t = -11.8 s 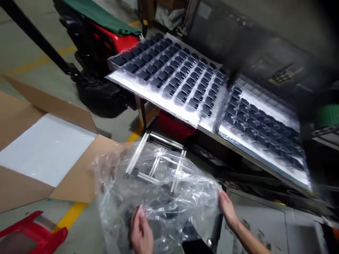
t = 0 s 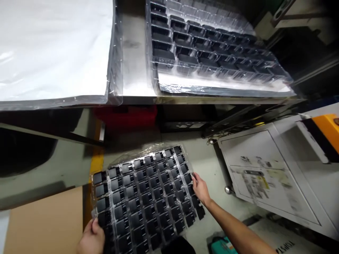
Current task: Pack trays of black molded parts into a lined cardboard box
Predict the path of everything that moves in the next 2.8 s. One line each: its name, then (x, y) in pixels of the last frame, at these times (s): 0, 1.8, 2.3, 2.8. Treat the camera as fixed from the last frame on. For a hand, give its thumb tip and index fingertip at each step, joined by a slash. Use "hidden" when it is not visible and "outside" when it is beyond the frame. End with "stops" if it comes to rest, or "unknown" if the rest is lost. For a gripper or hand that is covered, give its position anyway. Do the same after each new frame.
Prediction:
full clear tray of black molded parts: (147, 201) hidden (144, 185) (144, 185)
white plastic-wrapped sheet: (53, 49) hidden outside (174, 234)
left hand: (95, 220)/(95, 220) outside unknown

